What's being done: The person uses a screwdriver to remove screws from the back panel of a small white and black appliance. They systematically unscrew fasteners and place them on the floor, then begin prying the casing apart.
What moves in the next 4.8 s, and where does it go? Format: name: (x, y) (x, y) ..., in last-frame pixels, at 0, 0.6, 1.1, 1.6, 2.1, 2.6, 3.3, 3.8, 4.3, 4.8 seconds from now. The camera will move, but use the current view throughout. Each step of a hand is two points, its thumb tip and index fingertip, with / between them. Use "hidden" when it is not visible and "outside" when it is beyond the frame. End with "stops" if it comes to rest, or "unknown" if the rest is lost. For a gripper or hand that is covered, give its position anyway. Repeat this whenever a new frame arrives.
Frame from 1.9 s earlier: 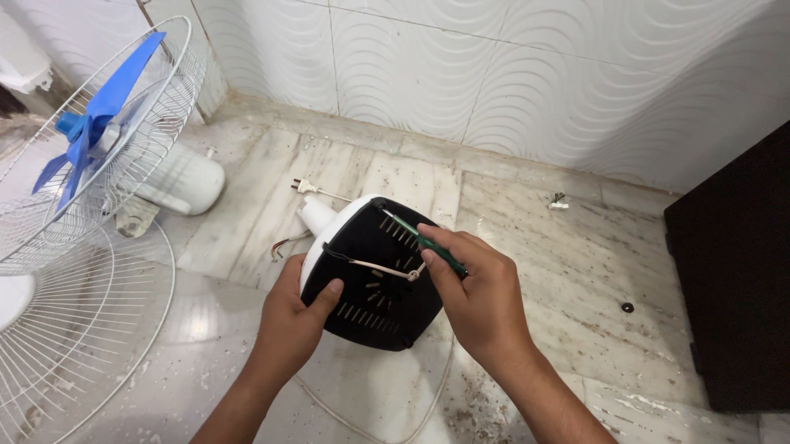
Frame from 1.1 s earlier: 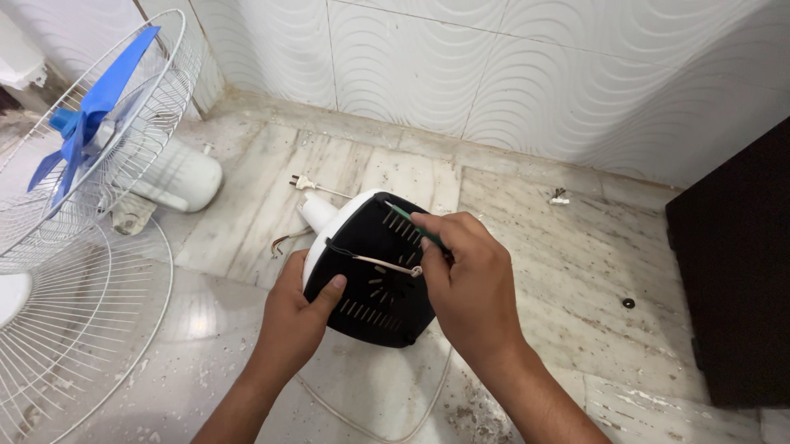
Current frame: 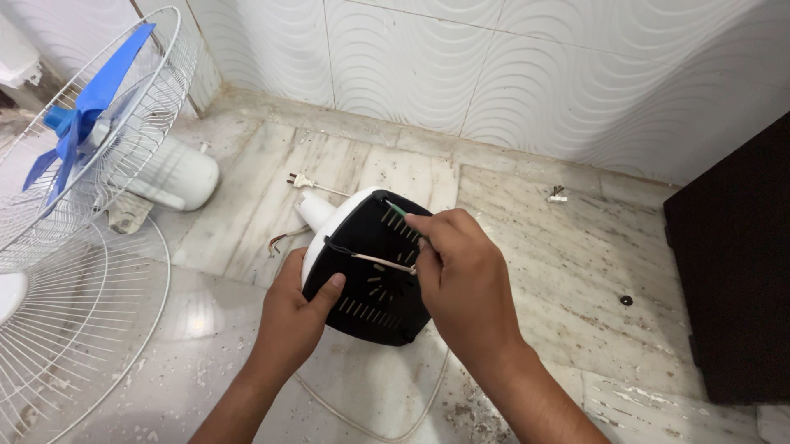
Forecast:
green-handled screwdriver: (410, 221) (433, 220) (432, 220) (423, 226) (424, 224) (422, 229) (428, 222) (427, 221) (434, 224) (427, 227)
right hand: (424, 241)/(409, 221) (427, 216)/(436, 205) (436, 221)/(442, 214) (424, 233)/(424, 223) (434, 229)/(442, 199) (428, 239)/(435, 212) (435, 229)/(442, 203) (437, 220)/(447, 202) (429, 229)/(430, 226) (427, 235)/(422, 218)

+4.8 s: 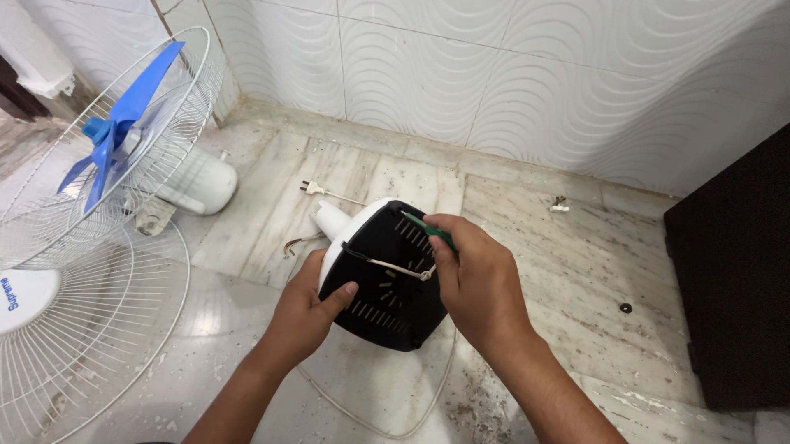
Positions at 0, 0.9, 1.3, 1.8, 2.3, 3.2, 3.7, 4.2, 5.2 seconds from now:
right hand: (433, 238)/(429, 222) (439, 226)/(442, 214) (441, 227)/(447, 205) (448, 224)/(455, 210) (441, 223)/(444, 214) (443, 220)/(443, 217) (442, 220)/(439, 212) (440, 220)/(443, 206) (440, 230)/(435, 199)

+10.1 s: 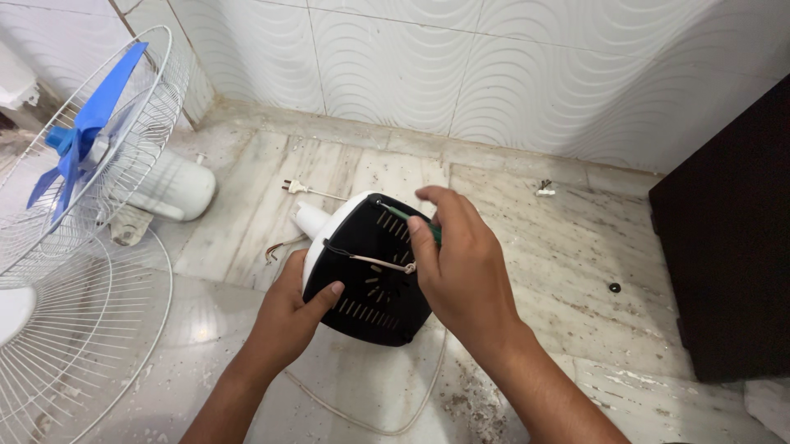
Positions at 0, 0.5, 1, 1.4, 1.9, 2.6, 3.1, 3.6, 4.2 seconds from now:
white and black fan base: (372, 269) (371, 270) (372, 268) (371, 269) (372, 270) (371, 269) (371, 269) (372, 270) (395, 286)
green-handled screwdriver: (422, 224) (421, 216) (421, 221) (418, 221) (424, 218) (423, 221) (411, 226) (421, 230) (441, 211)
left hand: (340, 282)/(330, 260) (340, 283)/(330, 262) (340, 282)/(332, 261) (340, 283)/(331, 262) (340, 283)/(331, 261) (340, 284)/(331, 262) (340, 283)/(331, 262) (341, 283)/(330, 265) (369, 304)/(359, 279)
right hand: (414, 217)/(418, 194) (413, 214)/(423, 211) (425, 228)/(423, 215) (424, 219)/(423, 205) (428, 224)/(425, 206) (431, 230)/(422, 203) (412, 225)/(416, 218) (417, 236)/(416, 225) (413, 229)/(430, 220)

